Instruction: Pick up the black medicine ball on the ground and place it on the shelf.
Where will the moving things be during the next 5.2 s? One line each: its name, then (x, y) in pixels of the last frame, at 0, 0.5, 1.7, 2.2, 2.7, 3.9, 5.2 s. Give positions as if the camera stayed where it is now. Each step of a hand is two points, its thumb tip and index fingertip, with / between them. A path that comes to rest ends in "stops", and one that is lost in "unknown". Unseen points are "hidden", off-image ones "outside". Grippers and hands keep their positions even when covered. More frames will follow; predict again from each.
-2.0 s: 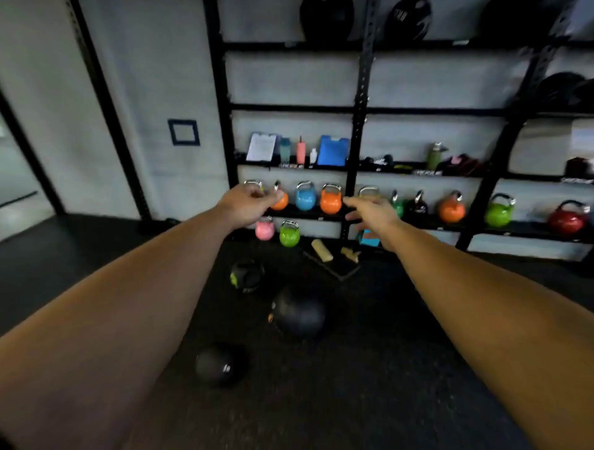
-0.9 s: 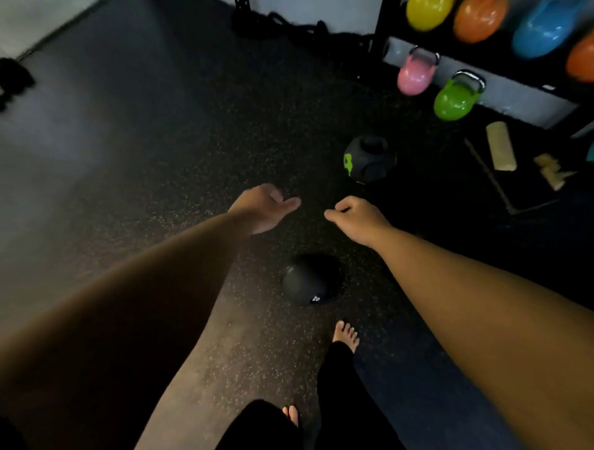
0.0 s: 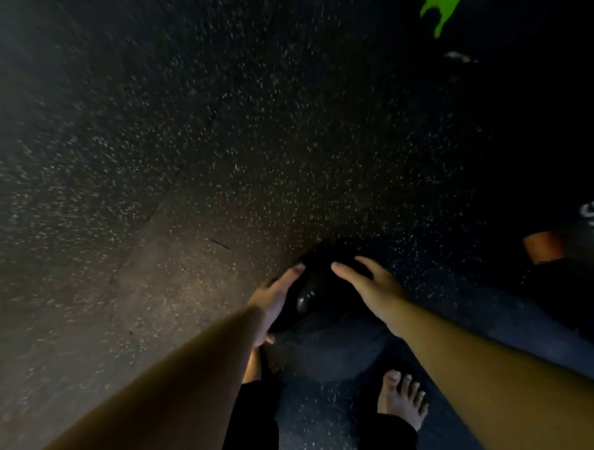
small black medicine ball: (329, 317) (327, 305) hidden hidden hidden hidden hidden
left hand: (290, 329)/(284, 325) (292, 269)/(288, 286) unknown
right hand: (335, 262)/(350, 255) (353, 258)/(368, 254) unknown

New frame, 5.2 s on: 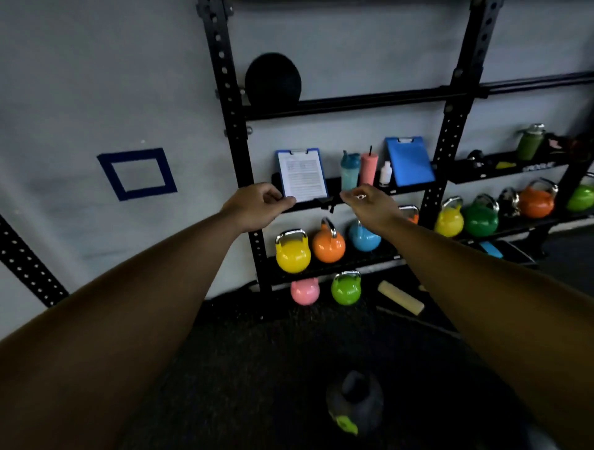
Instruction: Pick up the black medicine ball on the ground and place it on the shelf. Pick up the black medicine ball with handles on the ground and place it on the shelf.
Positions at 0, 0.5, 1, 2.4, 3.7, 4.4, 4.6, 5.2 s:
black and green medicine ball with handles: (355, 403) (355, 403) (355, 403) (357, 394) (353, 219) (357, 55) (356, 48) (336, 64)
left hand: (294, 200)/(283, 203) (335, 274)/(322, 279) (370, 299)/(355, 313) (353, 372)/(347, 379) (331, 199)/(328, 212) (337, 24)/(322, 41) (339, 14)/(318, 25) (324, 43)/(309, 37)
right hand: (341, 191)/(348, 197) (379, 271)/(383, 281) (404, 300)/(408, 315) (362, 385)/(368, 397) (354, 204)/(360, 205) (365, 36)/(373, 38) (364, 29)/(370, 30) (338, 43)/(345, 50)

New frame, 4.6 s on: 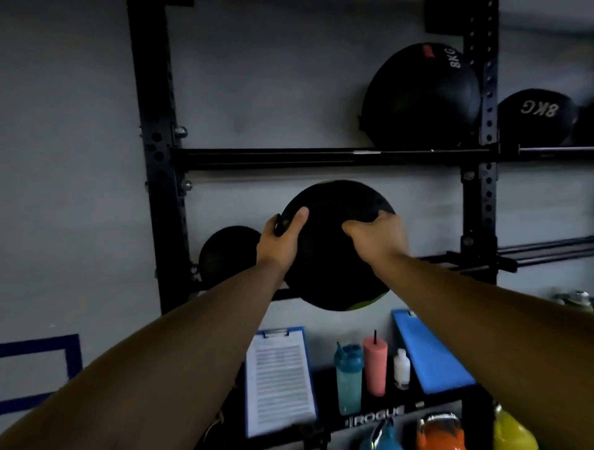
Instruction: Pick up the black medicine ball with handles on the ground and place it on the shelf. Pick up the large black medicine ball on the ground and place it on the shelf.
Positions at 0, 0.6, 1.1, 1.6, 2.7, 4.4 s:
black and green medicine ball with handles: (339, 245) (318, 243) (318, 244) (311, 238) stops
left hand: (308, 206)/(285, 211) (302, 221)/(285, 214) (302, 229)/(287, 221) (310, 258)/(304, 258) unknown
right hand: (348, 225)/(358, 224) (320, 222)/(328, 228) (327, 234)/(340, 223) (343, 255)/(350, 246) unknown

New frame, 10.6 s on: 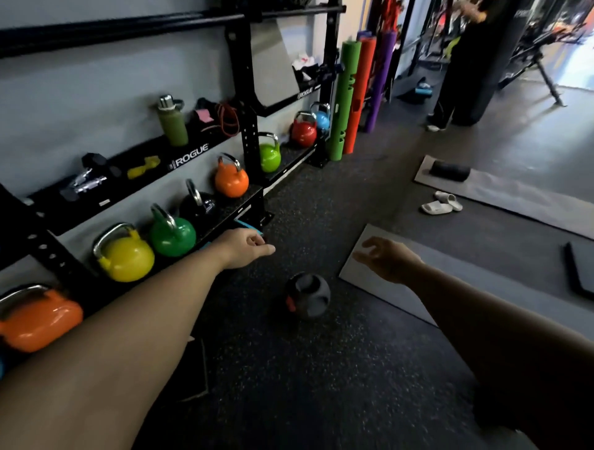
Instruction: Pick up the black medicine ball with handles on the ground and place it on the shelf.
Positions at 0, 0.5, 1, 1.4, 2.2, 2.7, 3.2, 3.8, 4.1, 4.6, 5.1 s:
black and red medicine ball with handles: (308, 295) (308, 295) (308, 295) (308, 293) (308, 276) (257, 180) (189, 22) outside outside outside outside
left hand: (275, 251)/(263, 253) (284, 227)/(276, 231) (292, 246)/(287, 250) (291, 281)/(287, 286) (274, 261)/(269, 269) unknown
right hand: (350, 253)/(362, 248) (325, 231)/(327, 228) (307, 263)/(308, 262) (307, 296)/(306, 292) (307, 269)/(302, 265) (267, 173)/(259, 167) (220, 35)/(208, 16) outside outside outside outside

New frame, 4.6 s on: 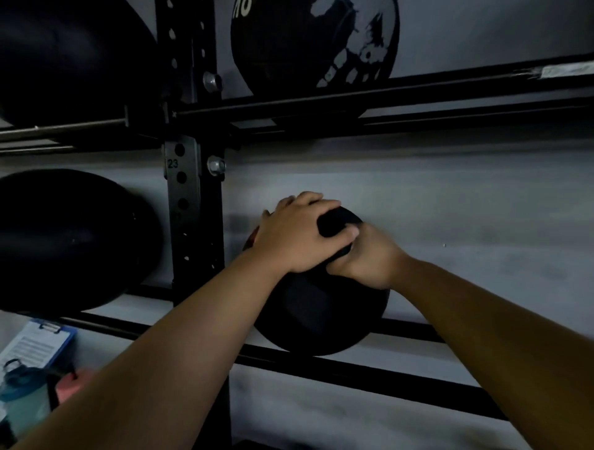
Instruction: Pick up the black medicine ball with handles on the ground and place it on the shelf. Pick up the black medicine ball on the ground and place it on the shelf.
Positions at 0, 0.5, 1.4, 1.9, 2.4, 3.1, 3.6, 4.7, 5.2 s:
black and red medicine ball with handles: (317, 280) (296, 278) (373, 385) (373, 385) hidden hidden hidden hidden hidden
left hand: (354, 224)/(337, 198) (295, 220)/(282, 199) (482, 323)/(441, 304) unknown
right hand: (332, 268)/(331, 262) (289, 251)/(298, 243) outside unknown

